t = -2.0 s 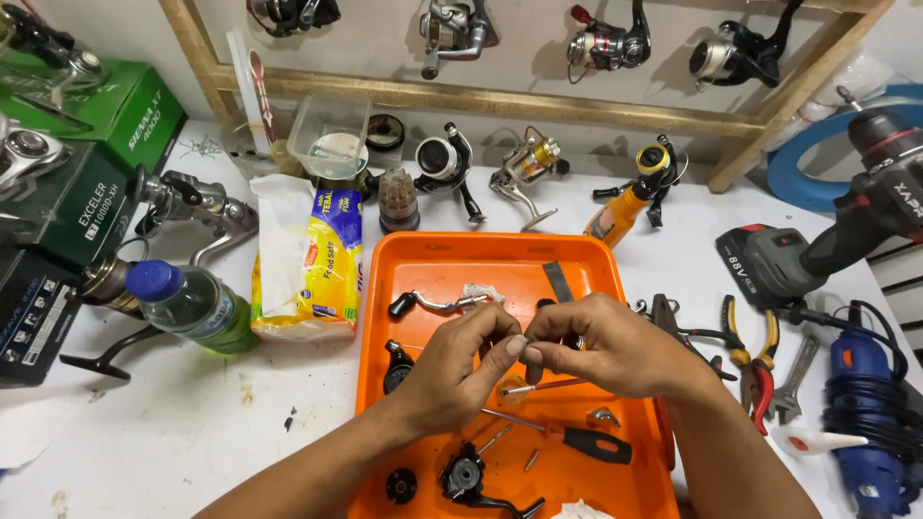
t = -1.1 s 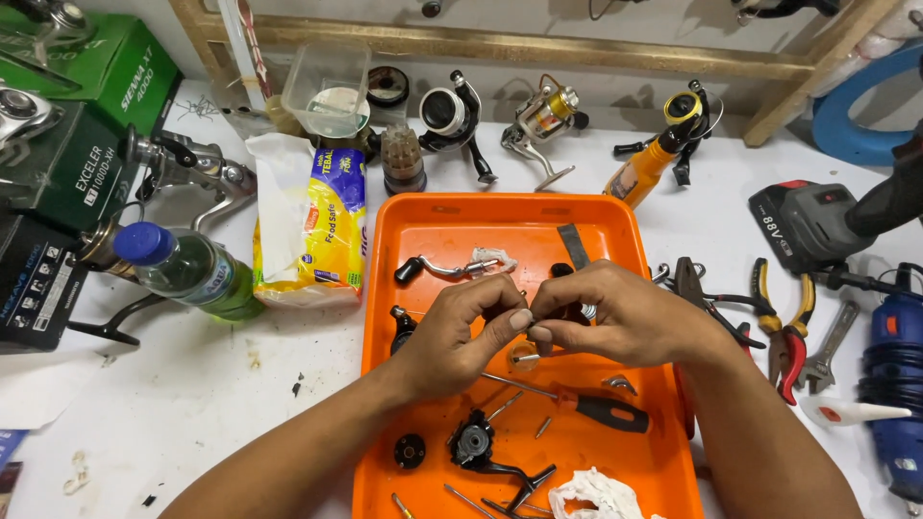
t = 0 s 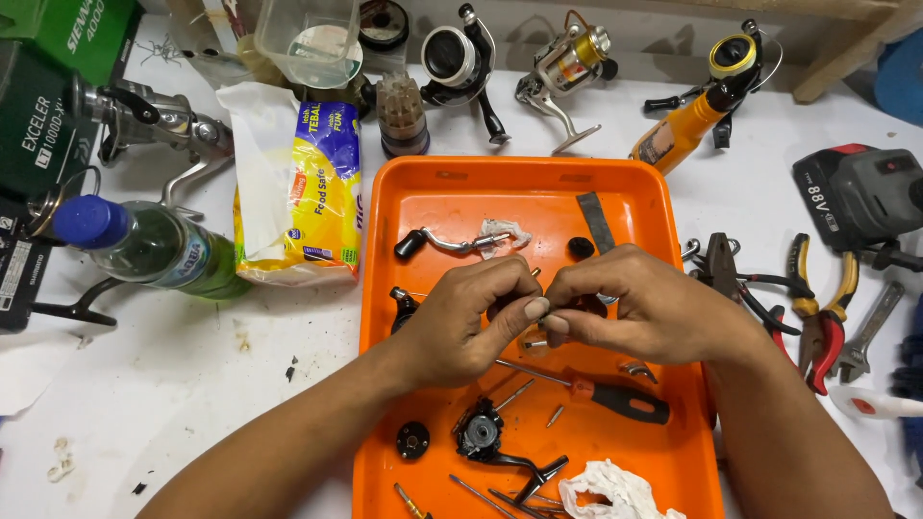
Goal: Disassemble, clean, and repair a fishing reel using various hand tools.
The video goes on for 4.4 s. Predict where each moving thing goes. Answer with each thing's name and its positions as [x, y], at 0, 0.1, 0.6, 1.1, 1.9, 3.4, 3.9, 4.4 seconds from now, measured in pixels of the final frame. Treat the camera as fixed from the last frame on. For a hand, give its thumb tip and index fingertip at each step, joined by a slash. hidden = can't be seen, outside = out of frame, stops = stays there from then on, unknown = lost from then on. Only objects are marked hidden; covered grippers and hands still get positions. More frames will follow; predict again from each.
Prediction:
right hand: [550, 318]/[548, 335] [543, 319]/[546, 327] [544, 316]/[546, 334] [542, 312]/[535, 328] [536, 308]/[530, 327] [541, 311]/[535, 329] [543, 303]/[535, 316] [538, 310]/[542, 315]

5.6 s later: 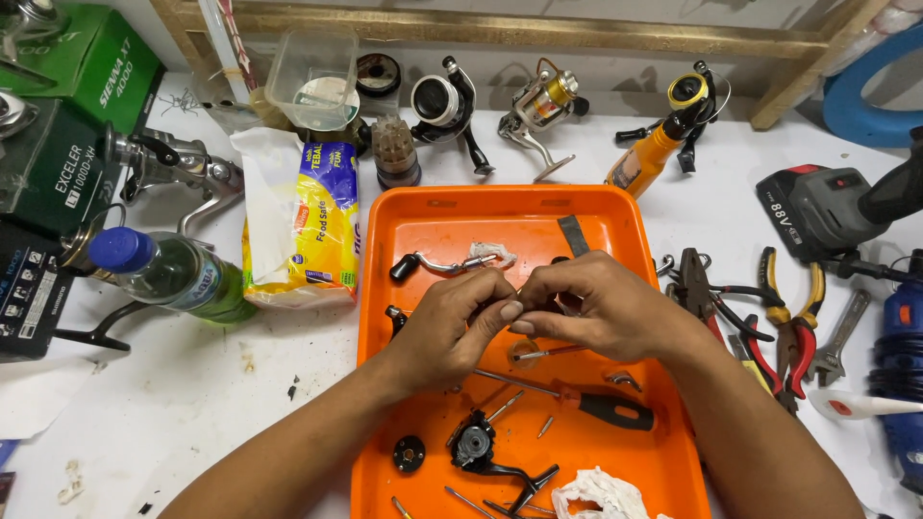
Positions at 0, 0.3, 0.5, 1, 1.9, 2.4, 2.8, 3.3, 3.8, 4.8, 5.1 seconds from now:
small dark sandpaper piece: [525, 317] [525, 318] [525, 320] [524, 315] [523, 314] [525, 312] [525, 318] [529, 334] [529, 336] [527, 338] [535, 324]

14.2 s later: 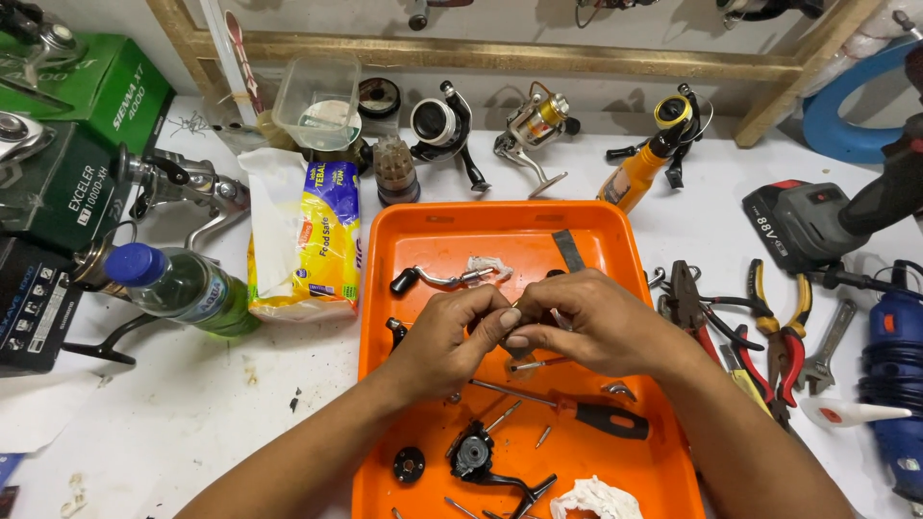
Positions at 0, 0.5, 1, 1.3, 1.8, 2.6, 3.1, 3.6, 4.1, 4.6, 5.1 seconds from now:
small dark sandpaper piece: [521, 349] [524, 348] [523, 349] [524, 343] [521, 353] [520, 353] [523, 353] [527, 349] [524, 357] [547, 302] [518, 300]
left hand: [515, 309]/[511, 330] [514, 314]/[514, 331] [514, 312]/[510, 334] [511, 307]/[513, 330] [517, 318]/[510, 338] [515, 315]/[511, 337] [522, 319]/[512, 341] [519, 318]/[517, 339] [524, 322]/[513, 348] [509, 303]/[503, 327] [520, 311]/[518, 312]
right hand: [515, 335]/[518, 336] [518, 330]/[520, 332] [515, 335]/[520, 337] [515, 326]/[516, 335] [513, 341]/[522, 340] [515, 339]/[521, 336] [517, 336]/[523, 345] [516, 335]/[523, 342] [520, 342]/[526, 345] [539, 288]/[532, 294] [517, 291]/[513, 293]

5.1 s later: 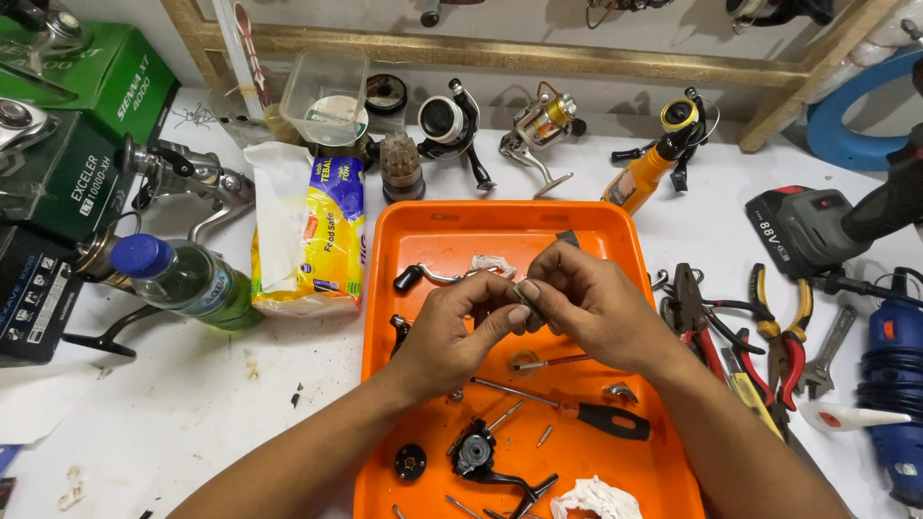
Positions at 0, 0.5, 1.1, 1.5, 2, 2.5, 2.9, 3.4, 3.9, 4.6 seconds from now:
small dark sandpaper piece: [525, 298] [526, 303] [535, 317] [517, 302] [514, 287] [511, 292] [496, 323] [514, 283] [545, 299] [510, 311]
left hand: [528, 309]/[525, 310] [526, 303]/[528, 302] [531, 323]/[520, 308] [535, 328]/[522, 313] [537, 316]/[534, 311] [538, 327]/[526, 313] [545, 349]/[534, 324] [536, 321]/[524, 312] [519, 306]/[521, 304] [528, 324]/[526, 328]
right hand: [524, 290]/[521, 291] [523, 291]/[516, 286] [521, 297]/[523, 288] [516, 302]/[525, 297] [515, 289]/[528, 303] [514, 295]/[535, 312] [509, 312]/[547, 324] [516, 287]/[528, 315] [545, 287]/[542, 288] [518, 318]/[526, 316]

